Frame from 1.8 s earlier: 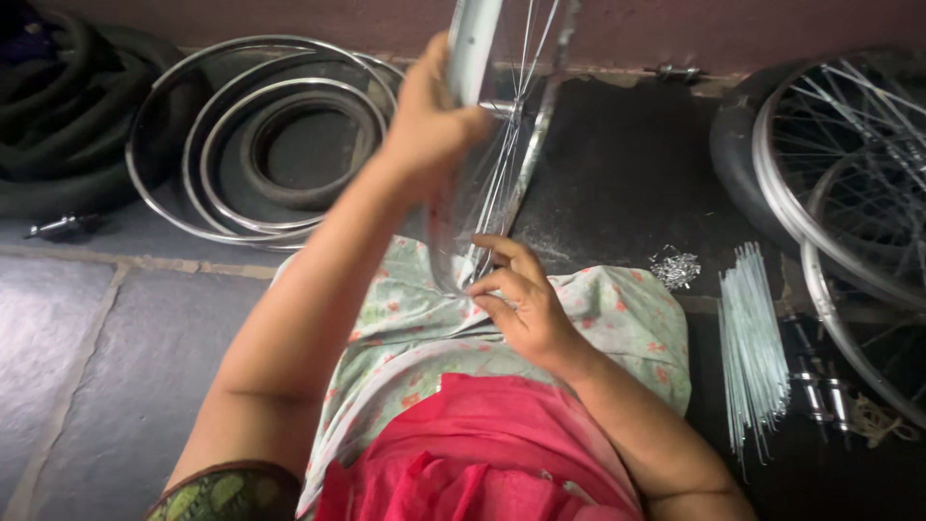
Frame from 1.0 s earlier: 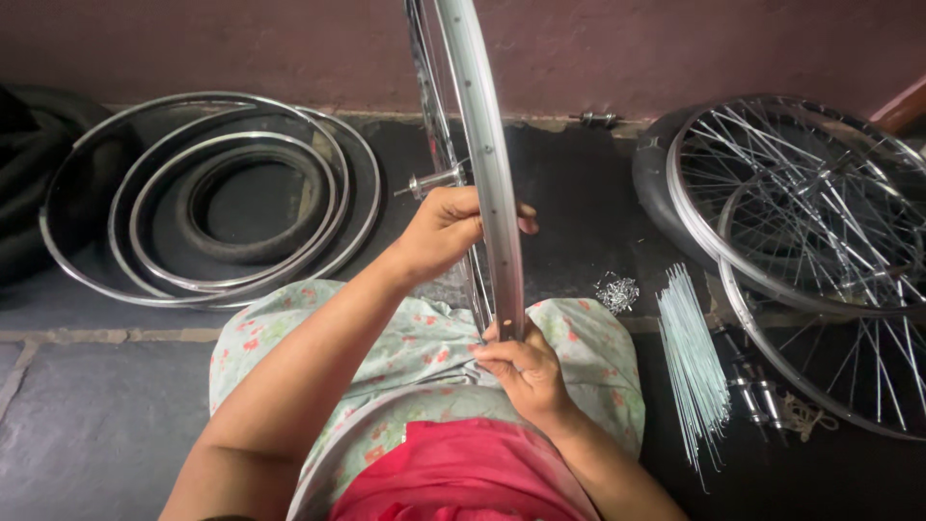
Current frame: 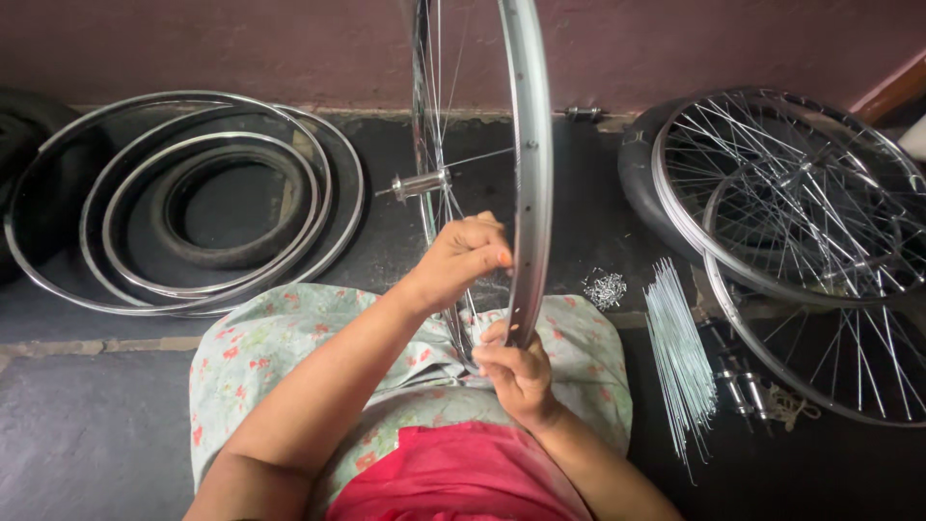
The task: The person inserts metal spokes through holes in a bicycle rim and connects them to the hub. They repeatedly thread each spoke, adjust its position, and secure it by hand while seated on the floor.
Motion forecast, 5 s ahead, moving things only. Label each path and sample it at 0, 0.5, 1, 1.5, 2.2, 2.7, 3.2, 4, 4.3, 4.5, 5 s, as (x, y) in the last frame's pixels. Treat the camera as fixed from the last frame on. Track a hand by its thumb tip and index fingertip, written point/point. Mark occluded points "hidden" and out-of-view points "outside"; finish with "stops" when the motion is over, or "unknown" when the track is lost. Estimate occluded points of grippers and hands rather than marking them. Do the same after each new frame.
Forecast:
partly laced silver bicycle wheel: (463, 177) (448, 183) (451, 187) (448, 185) (454, 182) (456, 187) (445, 189) stops
small metal spoke nipple: (467, 371) (471, 380) (545, 286) hidden hidden hidden (508, 281) (504, 277) (503, 276) (505, 276) hidden
left hand: (512, 259)/(511, 271) (506, 269)/(513, 268) (508, 266)/(515, 265) (507, 265)/(514, 265) (498, 264)/(509, 265) (502, 274)/(515, 265) (492, 276)/(505, 260) (490, 276)/(507, 265) (487, 269)/(506, 268) stops
right hand: (482, 360)/(479, 355) (488, 377)/(487, 370) (553, 286)/(562, 273) (528, 282)/(525, 268) (519, 279)/(520, 267) (525, 280)/(517, 277) (514, 294)/(507, 281) (513, 330)/(544, 302) (512, 331)/(539, 305) stops

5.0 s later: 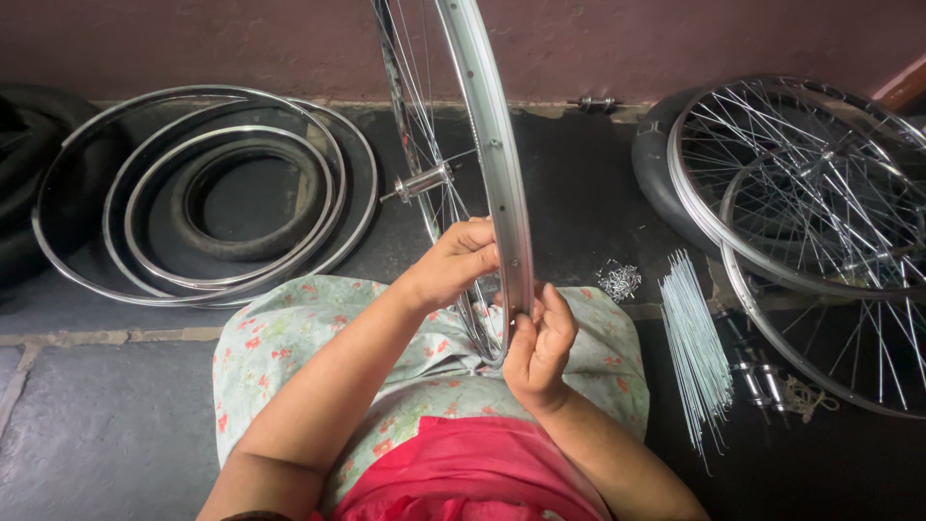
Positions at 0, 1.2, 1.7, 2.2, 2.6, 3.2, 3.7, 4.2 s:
partly laced silver bicycle wheel: (456, 171) (459, 177) (466, 175) (420, 162) (415, 164) (441, 180) (448, 181) (450, 182)
left hand: (503, 255)/(521, 266) (505, 253)/(526, 260) (501, 264)/(517, 258) (395, 237)/(378, 183) (302, 260)/(304, 213) (300, 294)/(299, 253) (313, 285)/(315, 251) (323, 286)/(326, 254)
right hand: (523, 319)/(549, 290) (517, 324)/(537, 294) (516, 322)/(532, 292) (405, 355)/(396, 299) (445, 337)/(429, 314) (470, 328)/(464, 317) (478, 175)/(473, 166) (477, 167)/(479, 169)

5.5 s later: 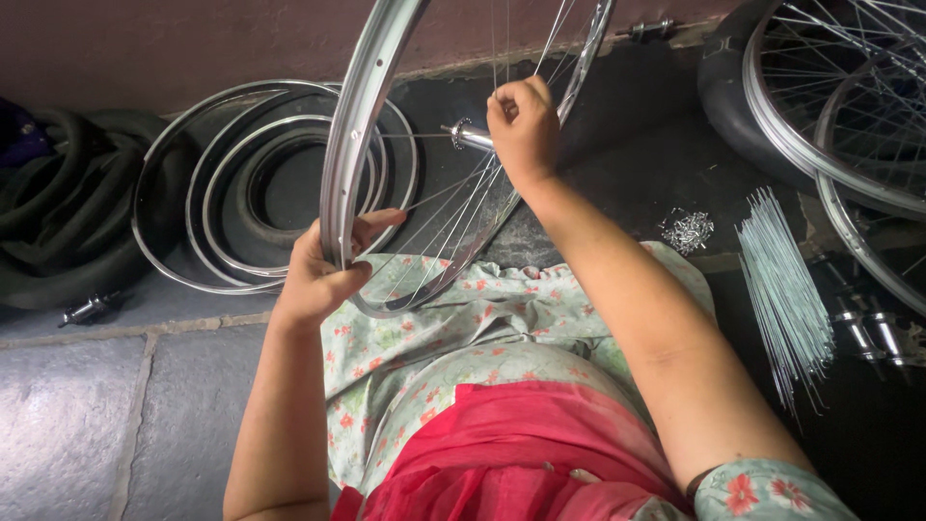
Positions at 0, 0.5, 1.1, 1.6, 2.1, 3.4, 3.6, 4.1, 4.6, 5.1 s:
partly laced silver bicycle wheel: (472, 136) (473, 138) (479, 138) (459, 133) (471, 136) (462, 118) (467, 117) (490, 122) (505, 81) (509, 64)
left hand: (363, 271)/(360, 245) (361, 267)/(362, 234) (365, 263)/(366, 229) (368, 256)/(366, 214) (389, 263)/(392, 225) (424, 251)/(394, 207) (427, 169)/(417, 110) (393, 276)/(394, 214) (379, 181)/(381, 114) (375, 125)/(398, 64)
right hand: (490, 101)/(497, 101) (494, 85)/(499, 80) (562, 23)/(564, 33) (480, 169)/(465, 151) (452, 172)/(415, 146) (463, 135)/(463, 123) (450, 144)/(445, 131) (552, 177)/(548, 169) (715, 242)/(716, 240) (718, 231)/(719, 234)

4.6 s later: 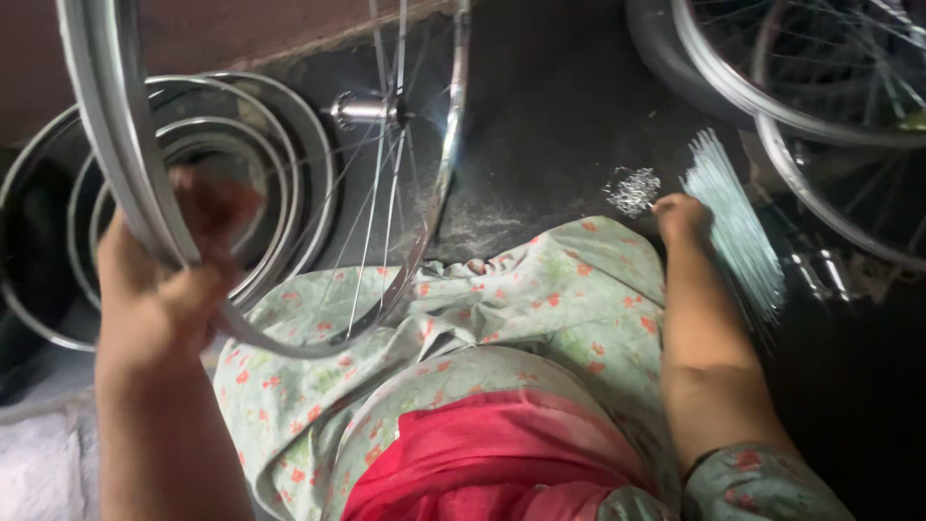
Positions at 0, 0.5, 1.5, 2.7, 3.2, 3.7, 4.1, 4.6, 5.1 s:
partly laced silver bicycle wheel: (359, 110) (357, 89) (349, 185) (359, 163) (319, 187) (294, 194) (328, 186) (324, 178) (335, 184)
left hand: (219, 274)/(199, 187) (192, 207)/(203, 118) (408, 308)/(449, 272) (429, 229)/(436, 219) (328, 305)/(297, 243) (216, 461)/(170, 405) outside outside outside
right hand: (656, 202)/(657, 200) (658, 192)/(659, 195) (467, 390)/(467, 380) (463, 368)/(462, 361) (411, 383)/(399, 369) (490, 208)/(493, 211) (477, 163)/(481, 150) (463, 169)/(472, 147) (466, 171)/(475, 141)

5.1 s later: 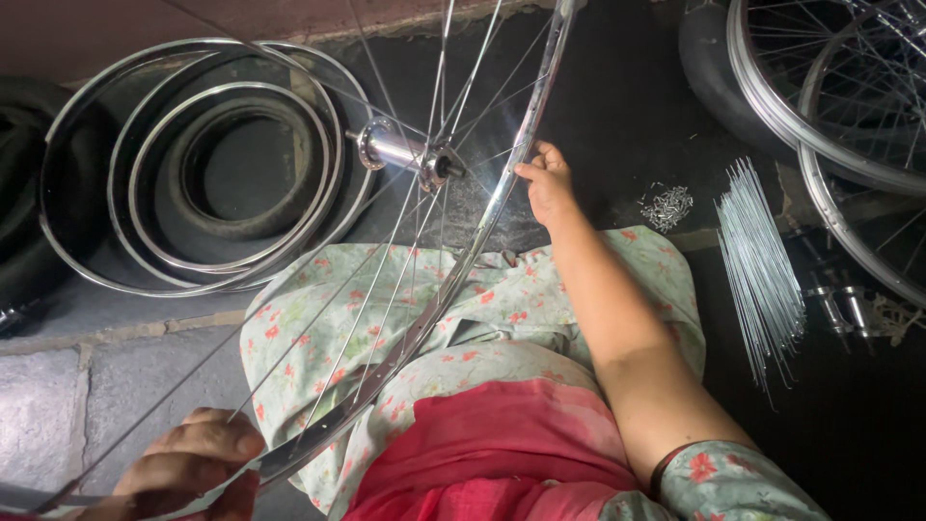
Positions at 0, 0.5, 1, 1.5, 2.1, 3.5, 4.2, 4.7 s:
partly laced silver bicycle wheel: (405, 155) (432, 164) (429, 165) (423, 155) (429, 165) (452, 170) (430, 180) (436, 184)
left hand: (260, 472)/(213, 472) (271, 490)/(232, 494) (276, 494)/(237, 516) (269, 509)/(229, 499) outside outside (252, 510)/(220, 517) (246, 500)/(214, 507)
right hand: (513, 166)/(525, 140) (520, 167)/(527, 143) (516, 168)/(526, 145) (502, 211)/(509, 204) (499, 213)/(499, 198) (480, 248)/(488, 248) (512, 206)/(518, 200) (577, 89)/(588, 82)

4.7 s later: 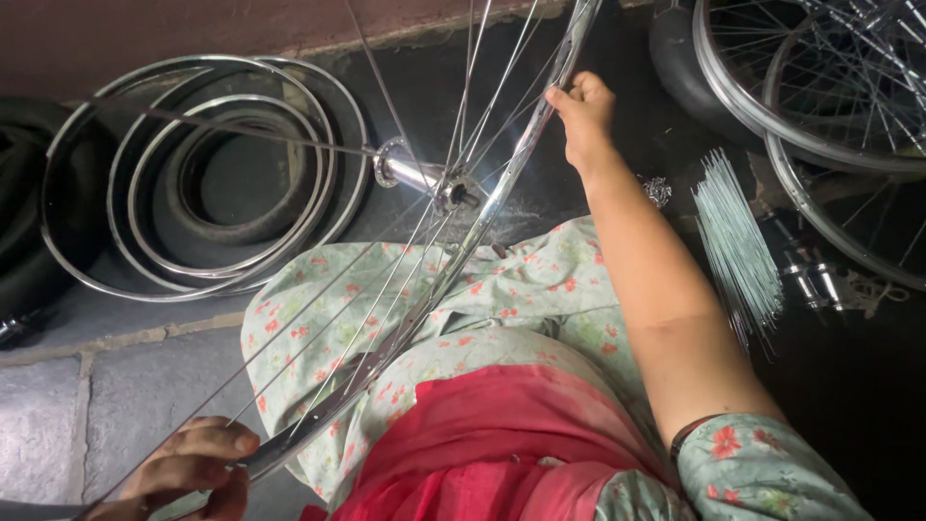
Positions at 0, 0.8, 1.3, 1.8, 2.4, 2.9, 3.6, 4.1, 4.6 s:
partly laced silver bicycle wheel: (417, 175) (421, 182) (418, 182) (410, 172) (403, 168) (405, 166) (404, 168) (411, 158) (398, 105)
left hand: (245, 477)/(214, 480) (242, 472)/(219, 478) (238, 459)/(218, 476) (231, 449)/(213, 456) (226, 448)/(208, 446) (218, 443)/(210, 430) (239, 444)/(217, 435) (226, 467)/(191, 452) (263, 316)/(230, 221)
right hand: (546, 87)/(556, 81) (596, 25)/(607, 15) (588, 26)/(597, 10) (583, 17)/outside outside outside outside (614, 39)/(626, 17) (515, 189)/(511, 184)

